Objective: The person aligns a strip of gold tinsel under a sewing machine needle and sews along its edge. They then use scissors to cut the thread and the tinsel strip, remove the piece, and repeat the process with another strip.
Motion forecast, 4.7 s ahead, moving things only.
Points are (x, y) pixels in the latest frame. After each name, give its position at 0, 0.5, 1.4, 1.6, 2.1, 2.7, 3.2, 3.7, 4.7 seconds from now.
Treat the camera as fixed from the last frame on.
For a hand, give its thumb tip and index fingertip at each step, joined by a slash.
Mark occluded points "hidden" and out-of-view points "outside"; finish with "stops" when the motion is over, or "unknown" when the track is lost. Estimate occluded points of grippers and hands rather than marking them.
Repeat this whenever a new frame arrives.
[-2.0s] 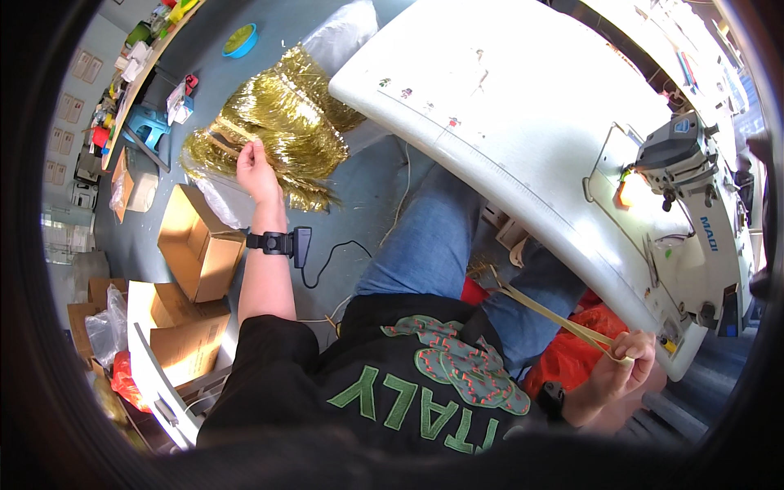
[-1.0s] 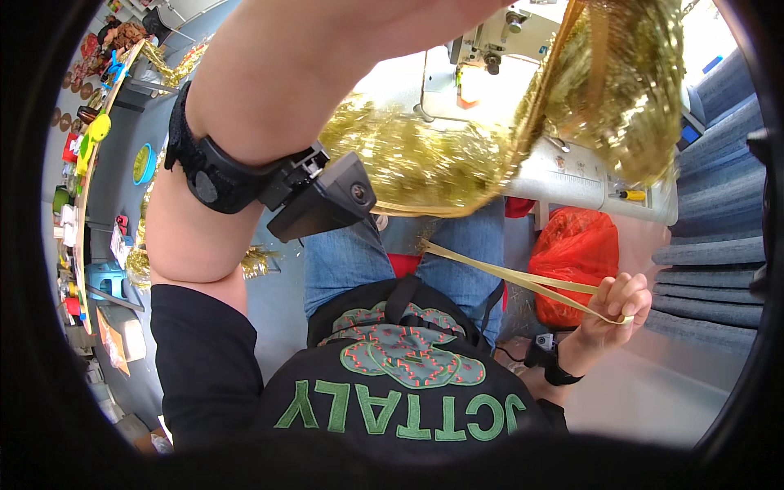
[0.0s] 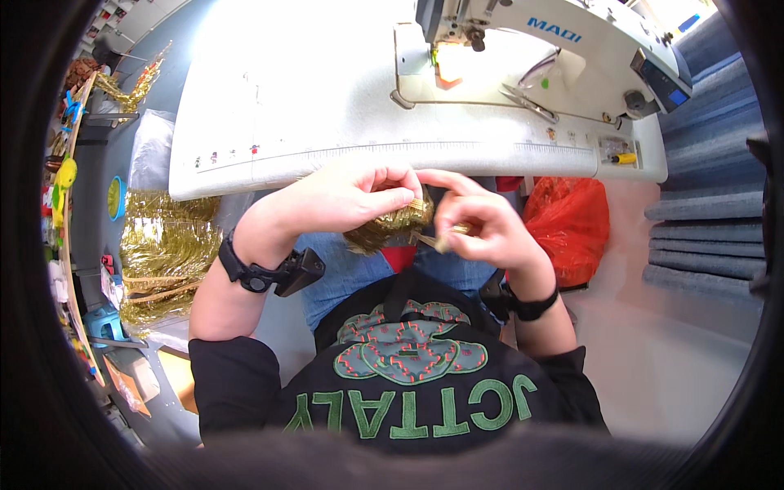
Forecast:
gold tinsel fringe strip: (392, 222) (409, 223) (417, 208) (421, 212) (422, 215) (369, 198) (399, 188) (398, 189) (399, 208)
narrow gold ribbon: (441, 240) (451, 243) (472, 245) (478, 245) (479, 245) (437, 230) (437, 213) (439, 213) (401, 199)
left hand: (417, 198)/(418, 207) (405, 220)/(396, 229) (362, 213)/(370, 208) (348, 217)/(355, 207) (323, 215)/(324, 211) (293, 174)/(295, 171) (415, 207)/(424, 198) (415, 214)/(425, 203) (359, 185)/(365, 186)
right hand: (445, 244)/(445, 242) (451, 249)/(448, 245) (475, 252)/(471, 246) (486, 250)/(482, 242) (485, 248)/(482, 241) (454, 217)/(452, 210) (426, 211)/(437, 205) (426, 213)/(439, 206) (411, 217)/(419, 204)

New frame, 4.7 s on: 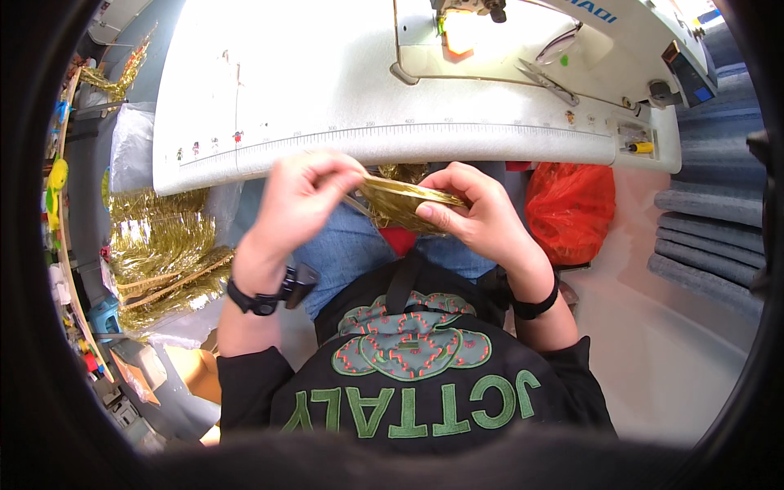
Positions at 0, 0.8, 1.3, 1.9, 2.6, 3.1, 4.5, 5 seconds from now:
gold tinsel fringe strip: (402, 200) (411, 131) (412, 129) (412, 129) (410, 131) (412, 128) (422, 151) (425, 156)
narrow gold ribbon: (404, 189) (438, 135) (443, 132) (445, 112) (442, 128) (443, 129) (445, 133) (444, 145)
left hand: (357, 174)/(362, 174) (434, 55)/(433, 58) (427, 63)/(429, 60) outside (392, 56)/(411, 27) (326, 114)/(340, 81) (435, 104)/(438, 67) (441, 117)/(437, 74)
right hand: (415, 210)/(424, 193) (477, 179)/(471, 171) (470, 103)/(442, 82) (470, 104)/(444, 84) (467, 103)/(444, 84) (468, 103)/(443, 84) (473, 105)/(451, 89) (498, 45)/(493, 41)

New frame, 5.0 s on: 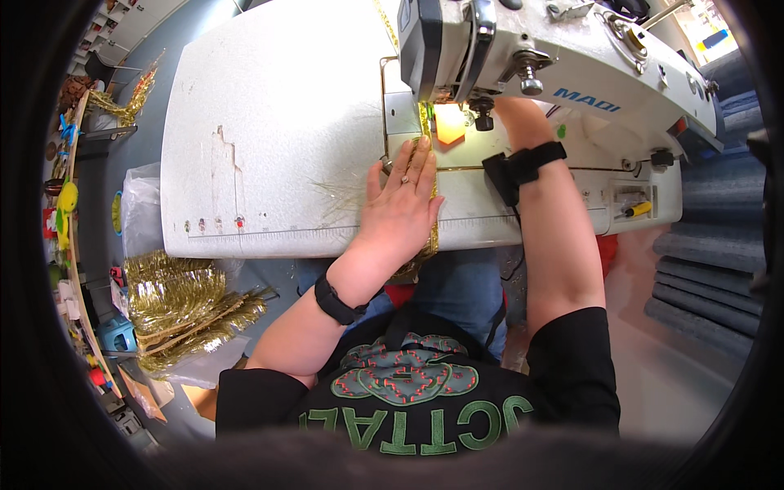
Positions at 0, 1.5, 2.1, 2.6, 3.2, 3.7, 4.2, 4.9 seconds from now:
left hand: (433, 197)/(428, 153) (435, 176)/(433, 136) (436, 171)/(431, 135) (434, 165)/(429, 139) (435, 164)/(427, 136) (433, 159)/(424, 130) (435, 154)/(425, 126) (434, 162)/(426, 131)
right hand: (494, 108)/(489, 102) (495, 113)/(501, 108) (488, 108)/(497, 102) (477, 104)/(487, 90) (473, 102)/(484, 81) (477, 100)/(484, 87) (474, 100)/(487, 90) (475, 129)/(487, 97)

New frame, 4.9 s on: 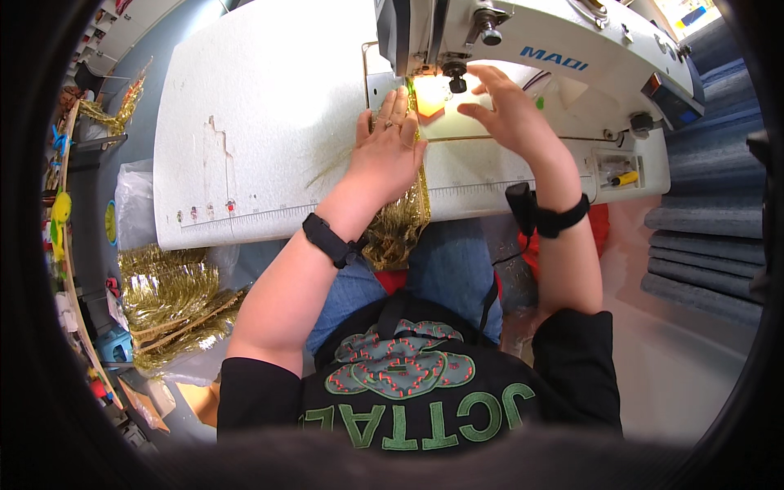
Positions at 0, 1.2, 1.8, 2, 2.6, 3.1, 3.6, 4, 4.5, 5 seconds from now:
gold tinsel fringe strip: (399, 220) (399, 215) (403, 199) (399, 199) (384, 174) (366, 191) (363, 154) (374, 171) (383, 169) (385, 183)
narrow gold ribbon: (423, 194) (411, 178) (395, 186) (405, 151) (399, 170) (358, 157) (396, 157) (407, 171) (410, 169) (375, 173)
left hand: (418, 141)/(408, 112) (405, 162)/(418, 138) (399, 181)/(395, 144) (406, 191)/(411, 154) (406, 260)/(422, 246) (337, 215)/(330, 203) (399, 246)/(395, 236) (434, 266)/(435, 260) (415, 277)/(427, 258) (367, 261)/(347, 208)
right hand: (455, 104)/(464, 74) (413, 210)/(418, 202) (442, 216)/(429, 189) (418, 227)/(411, 197) (402, 286)/(417, 263) (403, 170)/(416, 135) (361, 166)/(370, 120) (377, 269)/(367, 239) (476, 227)/(479, 217) (416, 224)/(400, 193)

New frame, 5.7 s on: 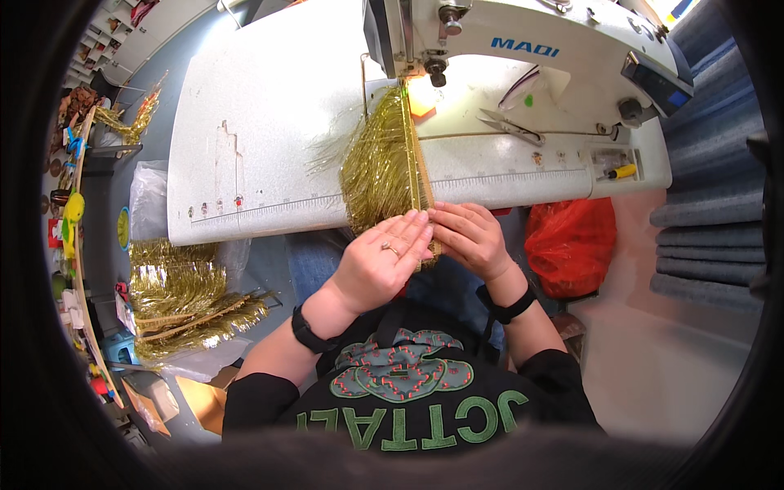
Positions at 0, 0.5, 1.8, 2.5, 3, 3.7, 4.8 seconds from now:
gold tinsel fringe strip: (380, 169) (381, 170) (382, 153) (381, 139) (377, 127) (370, 141) (373, 154)
narrow gold ribbon: (412, 159) (415, 167) (414, 161) (414, 158) (394, 155) (406, 155) (411, 167)
left hand: (423, 252)/(427, 227) (434, 266)/(444, 241) (437, 273)/(444, 245) (437, 266)/(443, 238) (414, 247)/(423, 228) (421, 251)/(426, 242) (424, 285)/(428, 248)
right hand: (435, 243)/(431, 225) (434, 250)/(436, 239) (433, 244)/(430, 229) (430, 240)/(429, 223) (412, 222)/(442, 190) (403, 258)/(397, 243) (427, 235)/(423, 216)

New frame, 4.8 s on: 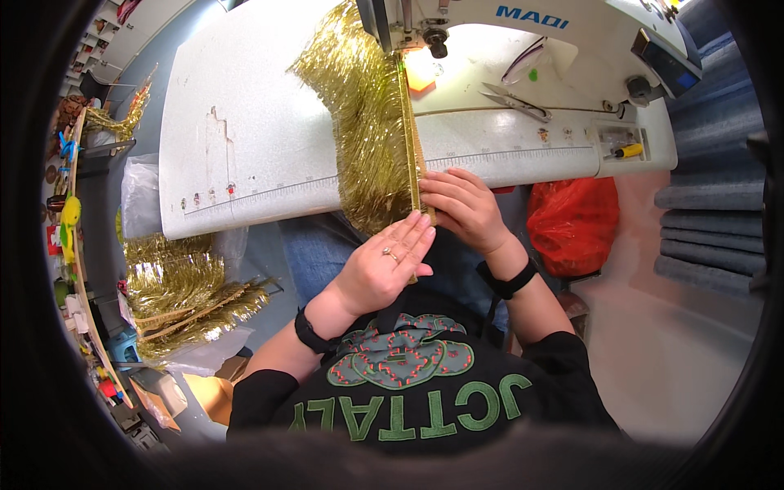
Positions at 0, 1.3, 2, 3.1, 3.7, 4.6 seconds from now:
right hand: (429, 215)/(425, 196) (433, 220)/(433, 207) stops

